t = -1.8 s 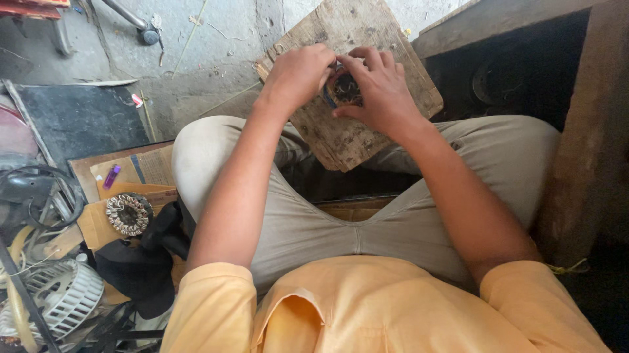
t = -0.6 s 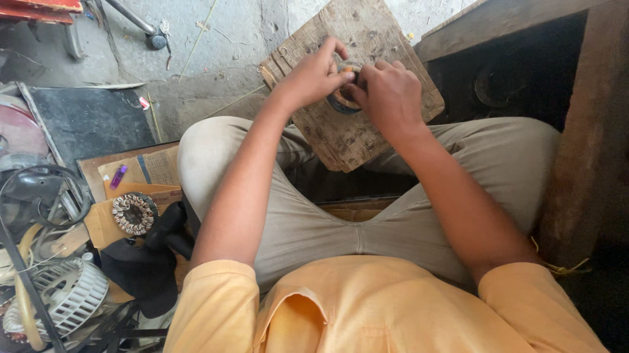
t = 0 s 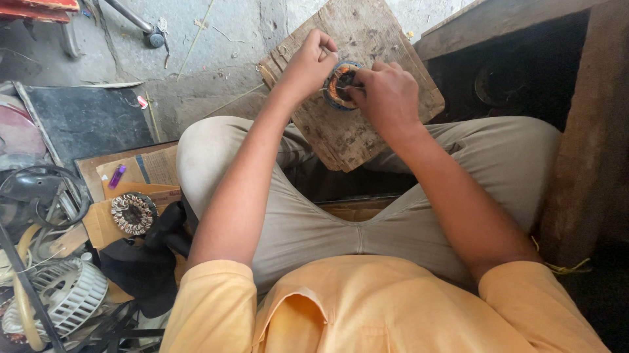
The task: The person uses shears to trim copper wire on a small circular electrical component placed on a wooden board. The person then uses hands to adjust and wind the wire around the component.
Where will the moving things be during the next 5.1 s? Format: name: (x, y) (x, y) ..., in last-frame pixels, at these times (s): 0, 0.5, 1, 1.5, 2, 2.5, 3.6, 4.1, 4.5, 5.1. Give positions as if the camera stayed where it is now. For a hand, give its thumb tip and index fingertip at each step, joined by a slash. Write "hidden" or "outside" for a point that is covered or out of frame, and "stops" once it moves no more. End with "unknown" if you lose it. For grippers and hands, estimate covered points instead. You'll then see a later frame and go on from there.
thin pale binding string: (332, 57) (332, 55) (327, 75) (317, 98) (342, 101) (333, 71) (331, 72) hidden hidden hidden
left hand: (335, 58)/(331, 52) (337, 53)/(332, 50) (318, 79)/(302, 80) (307, 120)/(299, 135) (365, 153)/(368, 141) (328, 69)/(329, 61) (325, 73)/(324, 60) (329, 76)/(321, 65) (338, 73)/(320, 67) (337, 65)/(317, 80)
right hand: (348, 93)/(359, 84) (344, 89)/(352, 86) (342, 89)/(351, 80) (350, 82)/(353, 77) (343, 88)/(351, 79) (344, 86)/(350, 79) (341, 89)/(349, 79) (338, 89)/(351, 80) (332, 104)/(351, 82) (334, 107)/(340, 66)

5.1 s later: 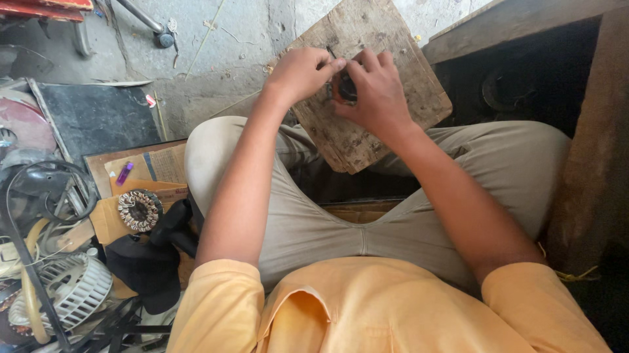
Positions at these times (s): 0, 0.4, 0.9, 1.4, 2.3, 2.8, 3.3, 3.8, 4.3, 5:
round stator with copper windings: (348, 86) (353, 92) stops
thin pale binding string: hidden (331, 87) (332, 85) (333, 83) (349, 89) hidden hidden hidden (332, 89) (320, 94)
left hand: (343, 66)/(322, 80) (333, 88)/(315, 92) (346, 72)/(330, 75) (324, 77)/(322, 91) (334, 72)/(339, 71) (340, 79)/(339, 73) (338, 80)/(335, 76) (339, 74)/(339, 71) (341, 74)/(311, 95) (323, 70)/(304, 85)
right hand: (339, 107)/(345, 66) (346, 113)/(344, 77) (346, 115)/(345, 85) (344, 118)/(339, 91) (369, 96)/(372, 89) (351, 93)/(356, 90) (348, 93)/(354, 90) (337, 98)/(361, 67) (352, 121)/(346, 74) (355, 121)/(345, 76)

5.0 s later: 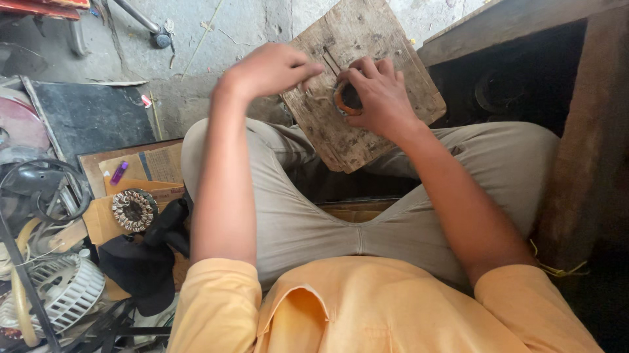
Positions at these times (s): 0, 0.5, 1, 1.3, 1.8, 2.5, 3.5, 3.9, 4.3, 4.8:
thin pale binding string: (318, 95) (334, 105) (323, 96) hidden hidden hidden (334, 71) (335, 69) (337, 67) (339, 64)
left hand: (322, 72)/(303, 86) (314, 127)/(312, 135) (315, 103)/(315, 101) (337, 82)/(339, 75) (339, 82)/(338, 74) (339, 84)/(339, 68) (321, 55)/(321, 62) outside outside (317, 8)/(324, 7)
right hand: (352, 123)/(343, 79) (353, 120)/(343, 76) (362, 116)/(343, 74) (343, 103)/(356, 91) (356, 97)/(357, 85) (339, 115)/(356, 61) (344, 115)/(352, 67) (348, 119)/(347, 69) (348, 118)/(345, 69) (336, 92)/(351, 37)

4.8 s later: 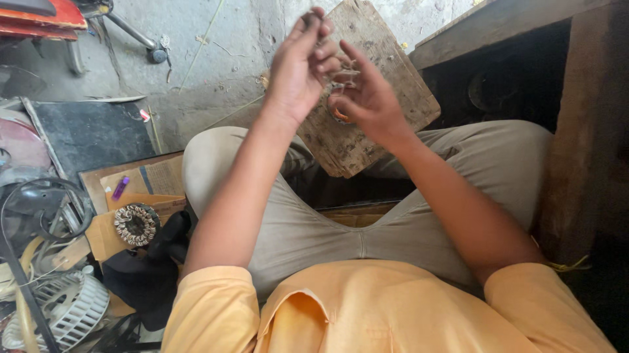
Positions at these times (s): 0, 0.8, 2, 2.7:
thin pale binding string: (334, 74) (375, 51) (362, 53) (369, 61)
left hand: (310, 21)/(318, 21) (352, 52)/(355, 59) (368, 53)/(375, 44) (368, 51)/(363, 47)
right hand: (332, 100)/(344, 47) (425, 23)/(411, 22) (398, 41)/(386, 62) (377, 44)/(374, 43)

